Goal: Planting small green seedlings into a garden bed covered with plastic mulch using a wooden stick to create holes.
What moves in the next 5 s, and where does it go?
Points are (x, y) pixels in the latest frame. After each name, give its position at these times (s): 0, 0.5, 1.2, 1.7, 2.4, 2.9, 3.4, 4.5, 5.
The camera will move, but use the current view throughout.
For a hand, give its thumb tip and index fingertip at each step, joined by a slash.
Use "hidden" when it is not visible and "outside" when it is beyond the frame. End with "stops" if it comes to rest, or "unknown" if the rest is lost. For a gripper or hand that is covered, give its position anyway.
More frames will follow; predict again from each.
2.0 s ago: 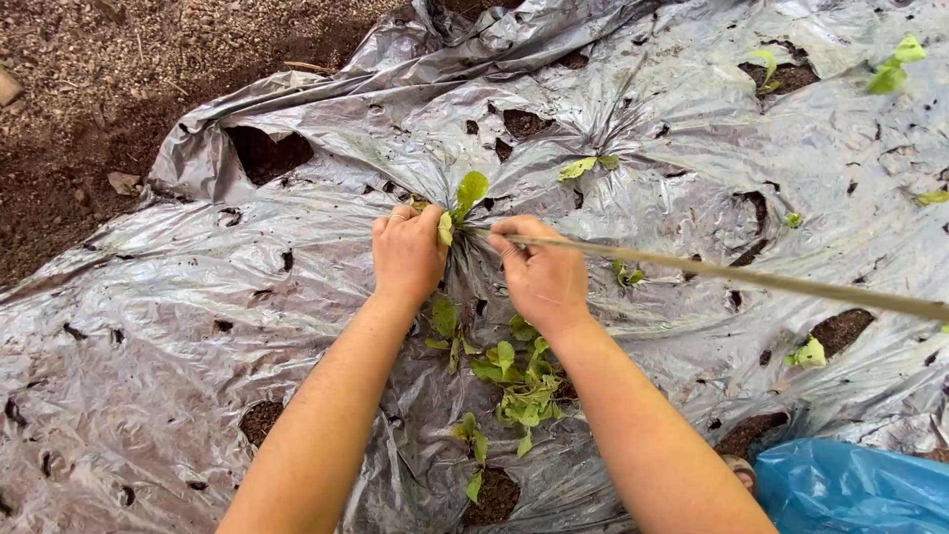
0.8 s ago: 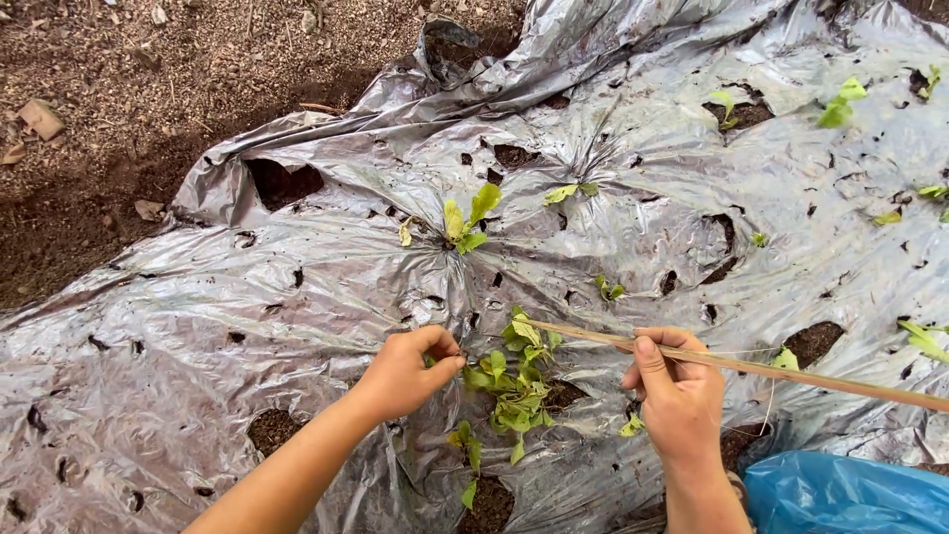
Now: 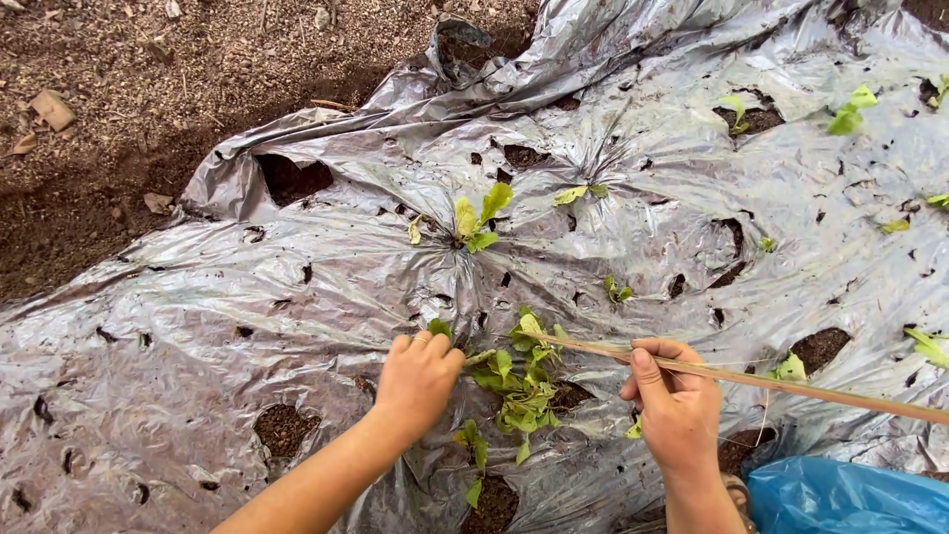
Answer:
long thin wooden stick: (737, 377) (731, 378) (725, 373) (686, 341) (583, 184) (566, 143) (474, 103) (364, 121) (483, 97)
small thin green seedling: (474, 357) (473, 362) (357, 275) (369, 304) (311, 261) (262, 260) (253, 259) (250, 289) (303, 277)
left hand: (429, 372)/(448, 368) (433, 376)/(439, 376) (363, 304)/(373, 302) (367, 324)/(360, 329) (323, 284)/(329, 285) (279, 274)/(296, 275) (273, 277)/(290, 279) (281, 281)/(275, 275) (301, 282)/(304, 273)
right hand: (637, 356)/(633, 348) (637, 358)/(633, 349) (636, 357)/(632, 349) (564, 333)/(563, 321) (391, 255)/(391, 251) (448, 182)/(451, 174) (326, 251)/(333, 243) (297, 267)/(302, 261) (363, 215)/(361, 211)

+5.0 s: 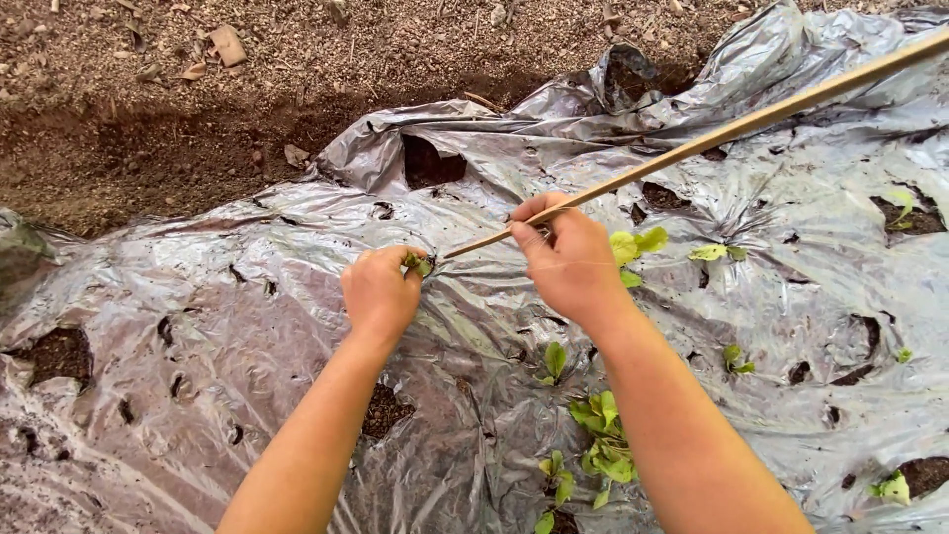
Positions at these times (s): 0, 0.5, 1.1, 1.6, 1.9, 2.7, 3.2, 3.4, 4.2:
long thin wooden stick: (697, 145) (694, 184) (687, 170) (687, 170) (763, 223) outside outside hidden outside
small thin green seedling: (418, 264) (430, 266) (434, 270) stops
left hand: (415, 269)/(421, 261) (415, 266)/(423, 259) (422, 267)/(423, 265) (419, 285)/(420, 262) (409, 289)/(410, 246) (524, 400)/(517, 345) outside/(485, 511) outside outside
right hand: (524, 228)/(521, 223) (523, 243)/(521, 242) (477, 252)/(477, 249) (469, 258)/(471, 253) (657, 238)/(654, 236) outside outside outside outside

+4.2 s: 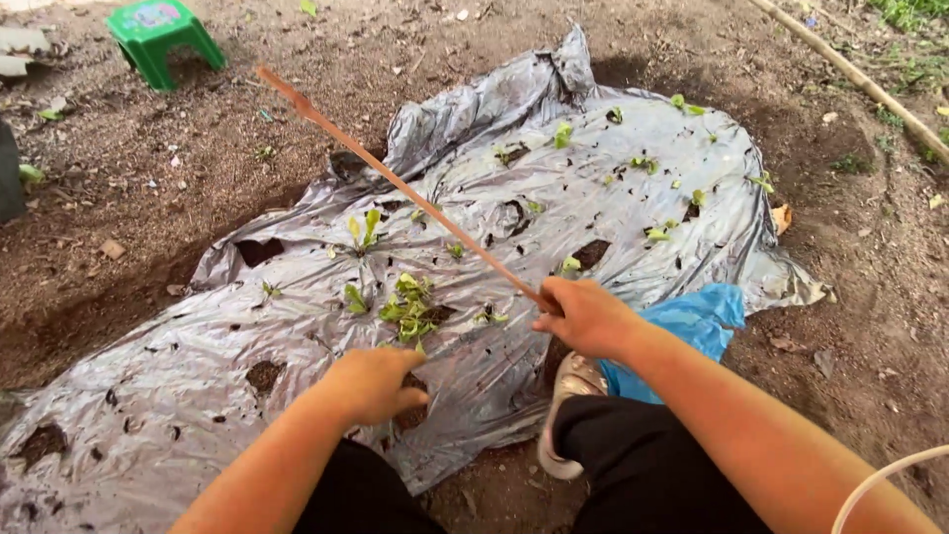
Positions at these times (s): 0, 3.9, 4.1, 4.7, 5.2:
long thin wooden stick: (408, 193) (392, 209) (382, 203) (263, 206) (91, 295)
left hand: (426, 399)/(425, 362) outside (124, 527)/(153, 488) outside/(198, 513) unknown
right hand: (538, 326)/(556, 313) (366, 249)/(375, 254) (362, 263)/(378, 266) (314, 355)/(332, 365) (267, 437)/(292, 430)

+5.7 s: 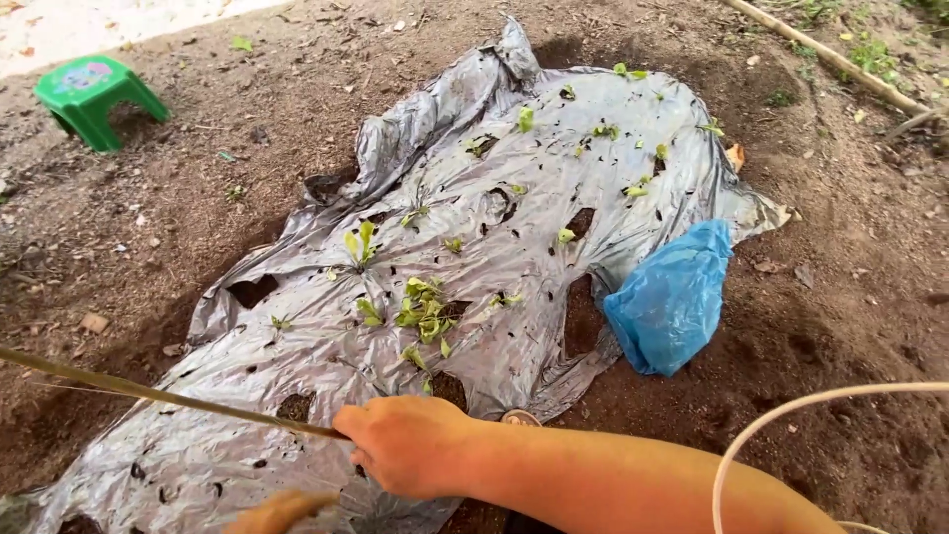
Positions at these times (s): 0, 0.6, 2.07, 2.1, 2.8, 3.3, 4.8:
long thin wooden stick: (175, 398) (93, 451) (330, 318) (328, 319) (397, 264) (413, 239) (392, 258)
left hand: (329, 525)/(337, 479) (298, 457)/(311, 458) (320, 475)/(323, 459) (322, 476)/(324, 460) (339, 464)/(363, 462) (345, 489)/(353, 474) (340, 462)/(339, 445)
right hand: (356, 456)/(357, 439) (313, 475)/(272, 426) (305, 459)/(303, 458) (307, 459)/(304, 455) (387, 314)/(377, 316) (404, 291)/(396, 269) (389, 306)/(390, 295)

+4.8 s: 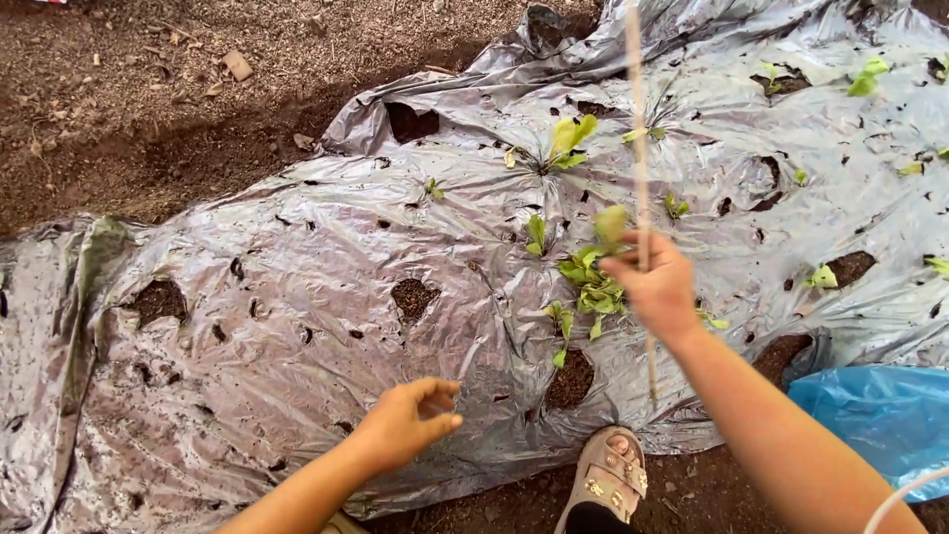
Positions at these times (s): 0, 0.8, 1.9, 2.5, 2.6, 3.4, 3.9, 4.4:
long thin wooden stick: (642, 208) (451, 292) (594, 150) (479, 168) (477, 148) (394, 208) (469, 230) (475, 299)
leafy green seedling: (611, 227) (465, 310) (372, 330) (365, 337) (363, 336) (373, 333) (366, 330) (395, 281)
left hand: (460, 422)/(459, 390) (468, 343)/(460, 329) (382, 361)/(361, 355) (378, 361)/(359, 358) (378, 363)/(359, 357) (390, 376)/(383, 355) (388, 353)/(382, 344) (396, 296)/(394, 300)
right hand: (598, 267)/(605, 252) (456, 359)/(453, 338) (424, 275)/(433, 274) (412, 278)/(423, 283) (413, 271)/(423, 278) (431, 299)/(410, 305) (429, 300)/(423, 305) (429, 310)/(425, 311)

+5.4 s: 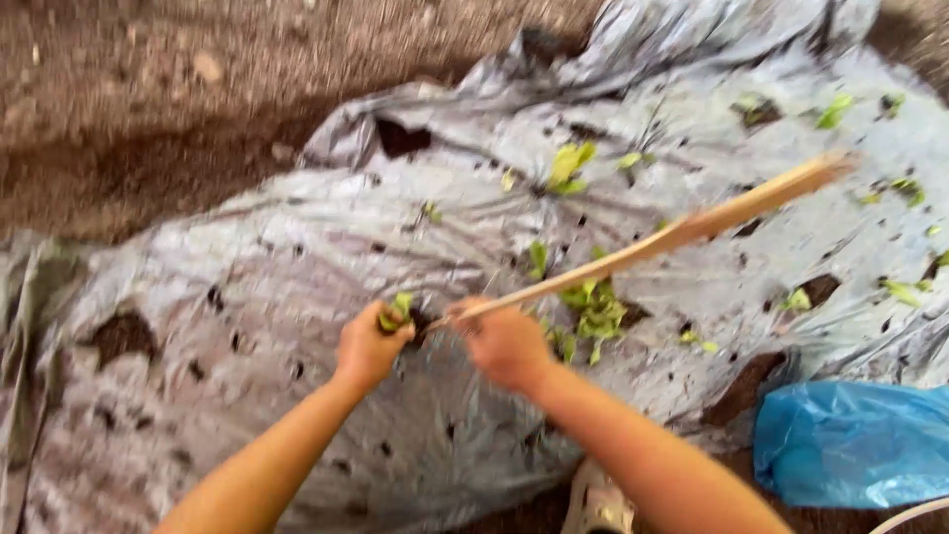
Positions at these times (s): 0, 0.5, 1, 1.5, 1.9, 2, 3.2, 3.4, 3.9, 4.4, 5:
long thin wooden stick: (638, 249) (694, 284) (689, 341) (679, 301) (679, 285) (674, 274) (793, 352) (802, 356) (849, 365) (854, 366) (754, 388)
leafy green seedling: (396, 311) (423, 313) (417, 311) (415, 317) (416, 319) (415, 318) (431, 324) stops
small green seedling with narrow leaves: (528, 322) (528, 322) (528, 322) (528, 322) (528, 322) (528, 322) (528, 322) (528, 322) (527, 318) (523, 316) (430, 440)
left hand: (415, 334)/(398, 324) (420, 336)/(421, 309) (417, 340)/(413, 334) (413, 341)/(407, 341) (411, 343)/(406, 344) (411, 343)/(406, 344) (423, 366)/(436, 338) (452, 358)/(465, 335) (527, 359)/(529, 354) (521, 350)/(521, 353) (427, 452)/(426, 443)
right hand: (454, 324)/(454, 321) (513, 310)/(504, 308) (481, 327)/(473, 325) (475, 334)/(468, 335) (481, 323)/(472, 325) (480, 322)/(472, 324) (694, 377)/(692, 412) (720, 369)/(713, 406) (727, 385)/(711, 389) (696, 396)/(683, 398) (612, 451)/(602, 443)

